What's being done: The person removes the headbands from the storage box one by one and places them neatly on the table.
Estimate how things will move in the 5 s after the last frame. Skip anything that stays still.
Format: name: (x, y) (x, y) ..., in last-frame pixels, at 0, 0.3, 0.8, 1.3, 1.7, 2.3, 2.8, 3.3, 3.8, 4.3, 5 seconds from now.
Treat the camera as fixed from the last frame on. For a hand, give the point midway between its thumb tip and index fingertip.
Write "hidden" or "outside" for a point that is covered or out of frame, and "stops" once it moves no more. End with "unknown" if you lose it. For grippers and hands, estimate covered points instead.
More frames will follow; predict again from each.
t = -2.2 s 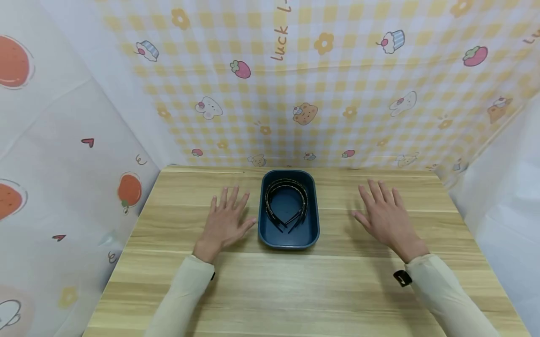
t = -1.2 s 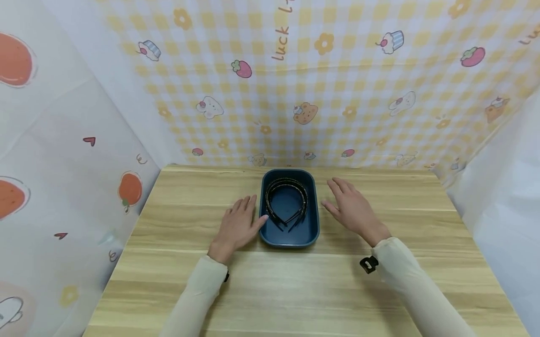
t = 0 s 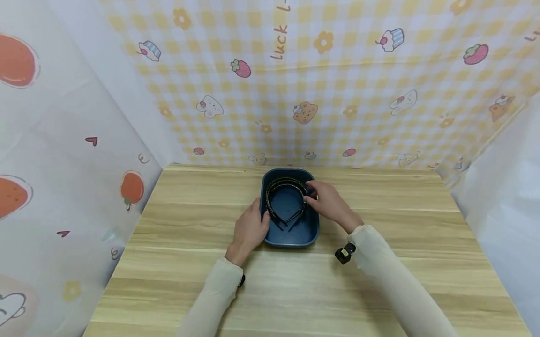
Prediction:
thin black wavy headband: (287, 200) (287, 200) (286, 200) (284, 201) (283, 201) (288, 199) (290, 194) (288, 191) (294, 191) (305, 190) (323, 189)
right hand: (302, 191) (299, 193) (296, 193) (293, 196) (292, 197) (298, 194) (299, 188) (303, 183) (309, 180) (320, 179) (339, 178)

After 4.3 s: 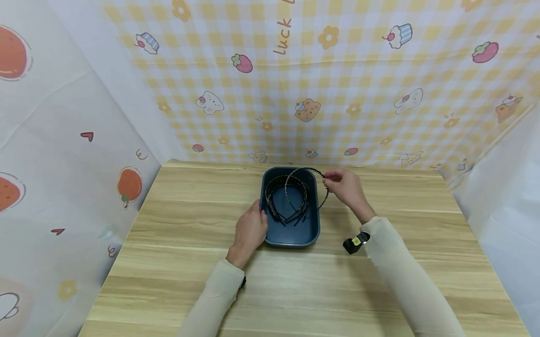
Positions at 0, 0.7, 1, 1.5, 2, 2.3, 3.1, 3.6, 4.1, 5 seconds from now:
thin black wavy headband: (306, 190) (324, 189) (332, 190) (338, 190) (338, 195) (337, 197) (334, 202) stops
right hand: (322, 179) (341, 177) (347, 178) (352, 181) (352, 187) (351, 190) (347, 194) (347, 194) (346, 194) (331, 182)

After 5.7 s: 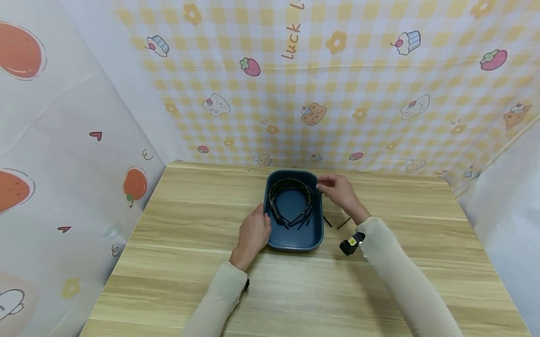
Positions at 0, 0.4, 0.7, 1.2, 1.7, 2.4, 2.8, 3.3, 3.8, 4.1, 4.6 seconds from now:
right hand: (314, 183) (306, 184) (302, 185) (297, 186) (297, 188) (299, 189) (298, 193) (297, 194) (300, 194) (302, 194) (305, 193)

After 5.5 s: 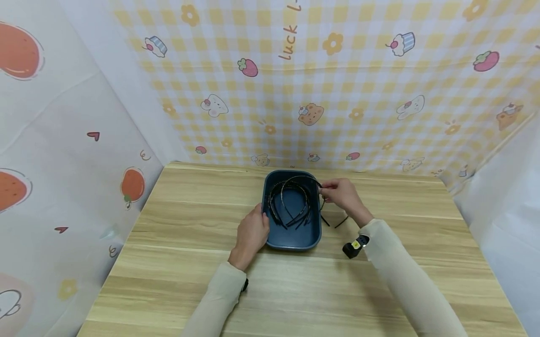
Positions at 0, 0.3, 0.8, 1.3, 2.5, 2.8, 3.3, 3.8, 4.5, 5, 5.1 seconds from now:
thin black ridged headband: (302, 198) (309, 197) (322, 198) (333, 199) (359, 203) (365, 205) (373, 210) stops
right hand: (318, 189) (325, 188) (338, 189) (350, 190) (374, 196) (379, 199) (388, 204) stops

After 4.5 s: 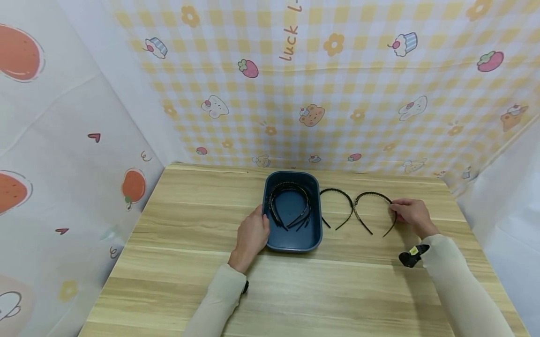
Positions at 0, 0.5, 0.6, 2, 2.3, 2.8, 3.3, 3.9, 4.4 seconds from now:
right hand: (390, 205) (389, 206) (389, 205) (357, 189) (346, 188) (328, 184) (318, 182) (309, 181) (300, 181)

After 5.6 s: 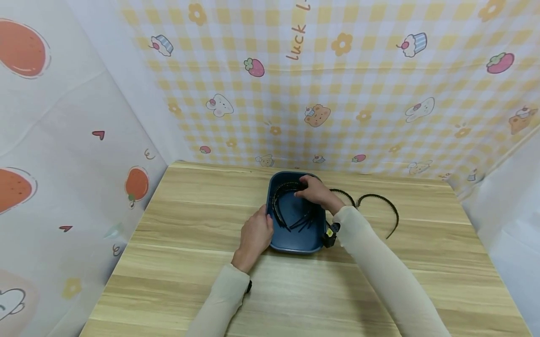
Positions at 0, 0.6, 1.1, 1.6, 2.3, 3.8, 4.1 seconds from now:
black twisted headband: (294, 204) (293, 206) (293, 206) (294, 207) (294, 202) (328, 201) (334, 201)
right hand: (295, 186) (300, 186) (302, 189) (303, 188) (305, 187) (333, 183) (341, 183)

